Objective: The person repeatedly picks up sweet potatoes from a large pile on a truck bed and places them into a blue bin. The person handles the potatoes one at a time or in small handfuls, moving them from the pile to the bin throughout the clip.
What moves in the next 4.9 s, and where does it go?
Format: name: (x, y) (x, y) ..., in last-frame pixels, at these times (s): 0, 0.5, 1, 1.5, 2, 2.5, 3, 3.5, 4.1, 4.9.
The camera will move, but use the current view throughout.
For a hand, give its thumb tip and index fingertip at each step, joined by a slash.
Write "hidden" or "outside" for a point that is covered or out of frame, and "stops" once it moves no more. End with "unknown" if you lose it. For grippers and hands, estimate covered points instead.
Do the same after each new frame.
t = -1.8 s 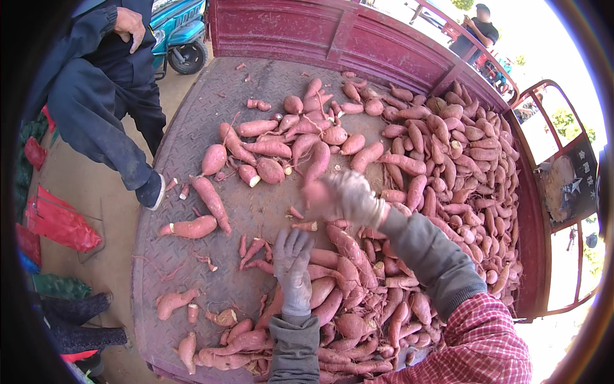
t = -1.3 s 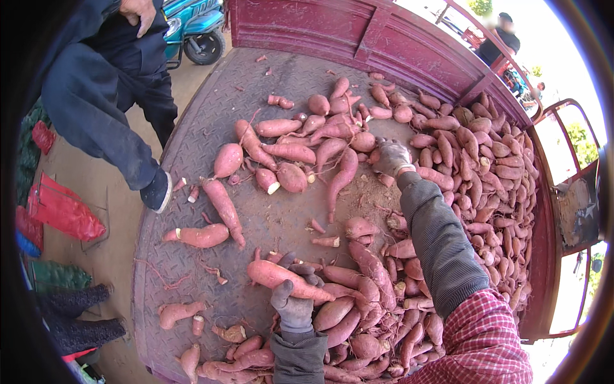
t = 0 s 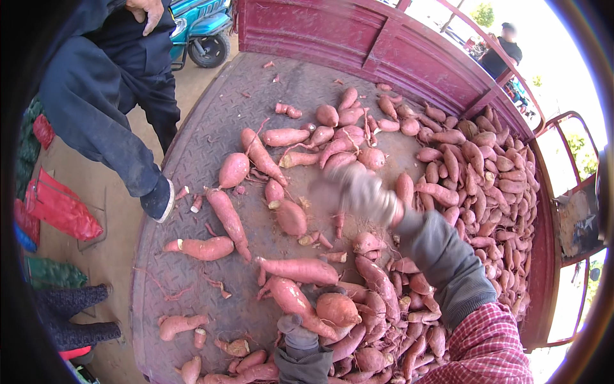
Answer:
long tapered sweet potato: (297, 305) (301, 308) (299, 303) (297, 303) (319, 309) (312, 300) (299, 334) (278, 344) outside hidden
plump orange-pink sweet potato: (338, 309) (346, 310) (344, 302) (338, 304) (349, 314) (356, 321) hidden hidden hidden hidden
long pink sweet potato: (299, 271) (305, 275) (304, 269) (297, 269) (294, 248) (325, 257) (293, 283) (289, 299) outside hidden
large plump sweet potato: (347, 137) (347, 137) (355, 158) (370, 198) (316, 289) (326, 286) (297, 332) (301, 359) outside hidden
teardrop-shaped sweet potato: hidden hidden hidden hidden (382, 191) (370, 184) (405, 290) (335, 356) outside hidden
left hand: (329, 324)/(283, 269) (331, 324)/(284, 284) (341, 328)/(293, 286) (313, 317)/(296, 264) (313, 301)/(306, 261) (298, 305)/(311, 269) (286, 314)/(288, 280) (266, 336)/(282, 318) outside outside
right hand: (320, 213)/(312, 196) (349, 136)/(351, 115) (352, 166)/(348, 139) (358, 180)/(361, 163) (302, 286)/(296, 262) (367, 186)/(361, 172) (422, 294)/(392, 248) (328, 334)/(311, 305) outside (368, 320)/(385, 287)

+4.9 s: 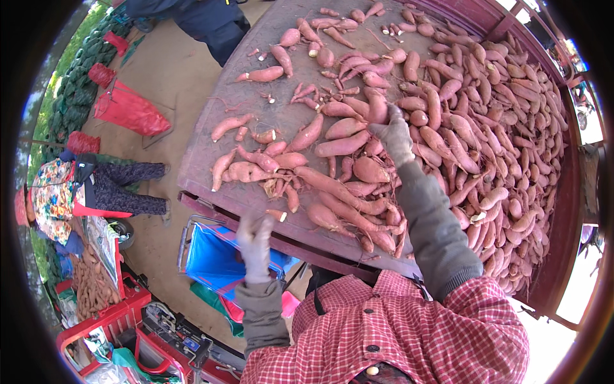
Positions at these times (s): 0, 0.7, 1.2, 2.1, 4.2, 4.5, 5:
short pink sweet potato: (382, 239) (350, 262) hidden hidden hidden hidden hidden
thick oval sweet potato: (370, 170) (370, 170) (370, 170) (379, 141) (394, 170) (282, 233) hidden
small stubby sweet potato: hidden hidden hidden hidden (398, 253) (398, 253) (403, 237)
left hand: (270, 218)/(259, 204) (353, 258)/(350, 248) (242, 276)/(220, 267) (359, 175)/(347, 142) (297, 270)/(280, 266) stops
right hand: (367, 124)/(383, 104) (353, 292)/(354, 286) (412, 252)/(420, 236) (366, 148)/(372, 148) (389, 185)/(392, 181) (288, 253)/(285, 242) (388, 240)/(420, 227)

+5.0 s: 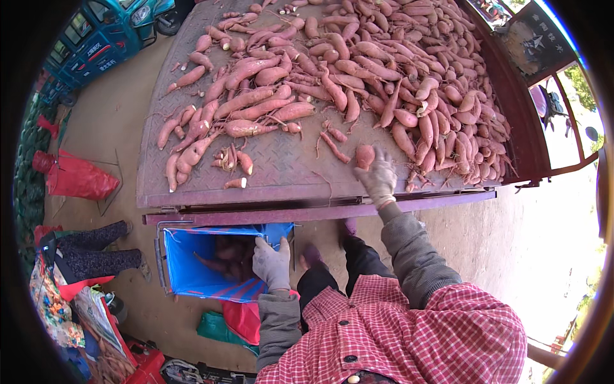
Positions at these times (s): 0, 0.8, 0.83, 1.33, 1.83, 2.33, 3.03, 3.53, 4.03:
small stubby sweet potato: (365, 156) (317, 142) stops
long thick sweet potato: hidden hidden hidden (360, 70) (360, 70) (360, 70) (347, 71) (326, 97) (332, 88)
long thick sweet potato: hidden hidden hidden (378, 63) (378, 63) (378, 63) (378, 63) (378, 63) (364, 61)
left hand: (283, 239)/(263, 243) (276, 232)/(267, 232) (276, 232)/(267, 232) (275, 247)/(263, 244) (351, 147)/(349, 129) (300, 104)/(295, 95) (331, 132)/(326, 131) (329, 117)/(334, 118) (334, 100)/(343, 104)
right hand: (354, 171)/(377, 147) (464, 220)/(462, 217) (464, 217)/(461, 214) (476, 201)/(465, 192) (464, 197)/(470, 184) (452, 161)/(454, 157) (364, 87)/(364, 78) (369, 110)/(371, 102) (375, 78)/(375, 73)

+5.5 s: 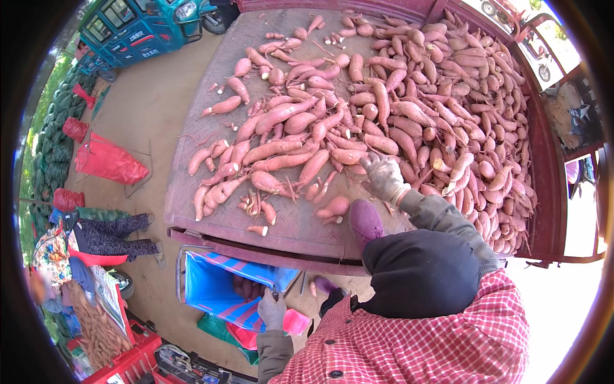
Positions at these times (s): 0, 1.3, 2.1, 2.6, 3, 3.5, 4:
oblong pink sweet potato: (381, 144) (325, 200) (300, 189) (277, 228) hidden hidden hidden
slender curved sweet potato: (381, 101) (381, 97) (318, 166) (289, 205) (238, 297) hidden hidden
sweet potato with thin root: hidden (381, 144) (381, 144) (381, 144) (380, 151) (334, 172) (328, 172)
oval sweet potato: hidden (370, 109) (370, 109) (370, 109) (370, 109) (370, 109) (360, 122)
left hand: (281, 293)/(273, 291) (343, 197)/(334, 187) (294, 188)/(304, 167) (289, 239)/(285, 213) (229, 284)/(218, 282) (343, 183)/(331, 169) (338, 185)/(338, 180)
right hand: (364, 182)/(365, 164) (375, 99)/(379, 94) (344, 194)/(339, 171) (356, 205)/(355, 200) (367, 139)/(374, 133) (342, 173)/(345, 158) (361, 132)/(363, 119)

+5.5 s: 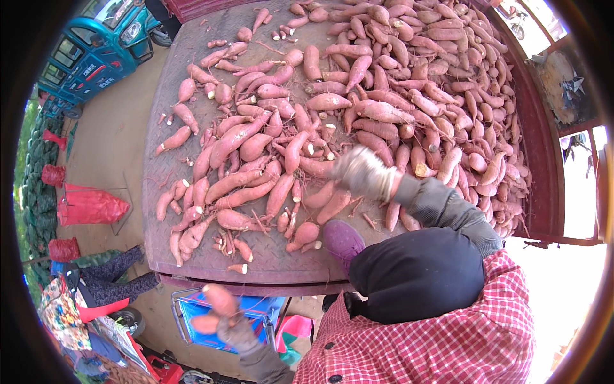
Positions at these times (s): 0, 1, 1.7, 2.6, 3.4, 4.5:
pale tapered sweet potato: (382, 111) (272, 216) (331, 210) hidden hidden hidden
oblong reddish sweet potato: (376, 128) (376, 128) (312, 214) hidden hidden hidden
long dark pink sweet potato: (376, 147) (376, 147) (376, 147) (351, 144) (304, 238) (243, 327)
smooth oval sweet potato: hidden hidden hidden (338, 160) (312, 207) hidden
left hand: (225, 316)/(215, 301) (291, 216)/(282, 199) (334, 256)/(301, 199) (241, 274)/(222, 264) (296, 234)/(304, 208) (219, 340)/(223, 331)
right hand: (340, 184)/(338, 173) (307, 226)/(297, 224) (317, 260)/(313, 261) (347, 174)/(356, 130) (397, 147)/(400, 128) (384, 135)/(388, 132)

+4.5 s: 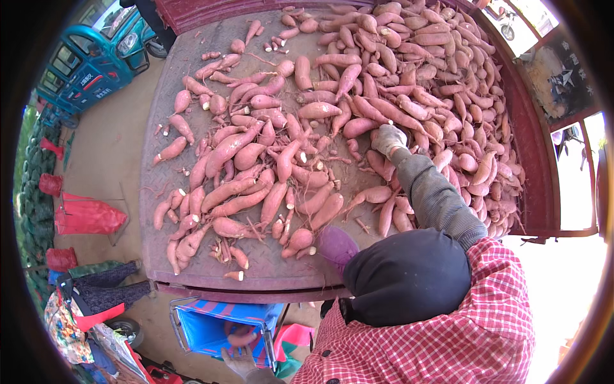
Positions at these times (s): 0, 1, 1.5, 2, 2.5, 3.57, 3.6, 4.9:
egg-shaped sweet potato: hidden (365, 148) (311, 225) (308, 235) (304, 242) hidden hidden hidden
pointed rosy sweet potato: (361, 127) (357, 132) (306, 195) (304, 204) (301, 211) hidden hidden hidden
scuffed pale sweet potato: (319, 110) (319, 110) (319, 110) (318, 117) (309, 178) hidden hidden hidden
slim orange-pink sweet potato: hidden hidden hidden hidden (337, 121) (321, 122) (315, 125) (286, 187)
elongated pink sweet potato: hidden hidden hidden hidden (353, 113) (353, 113) (353, 113) (300, 138)
left hand: (218, 350)/(222, 342) (284, 228)/(287, 212) (282, 204)/(309, 186) (279, 216)/(302, 187) (294, 231)/(335, 216) (202, 328)/(205, 316) (203, 315)/(205, 302) (273, 190)/(282, 161)
right hand: (371, 142)/(375, 138) (364, 159)/(357, 144) (306, 198)/(300, 188) (324, 125)/(326, 116) (323, 172)/(321, 182) (323, 121)/(326, 122) (315, 128)/(317, 126) (309, 141)/(301, 133)

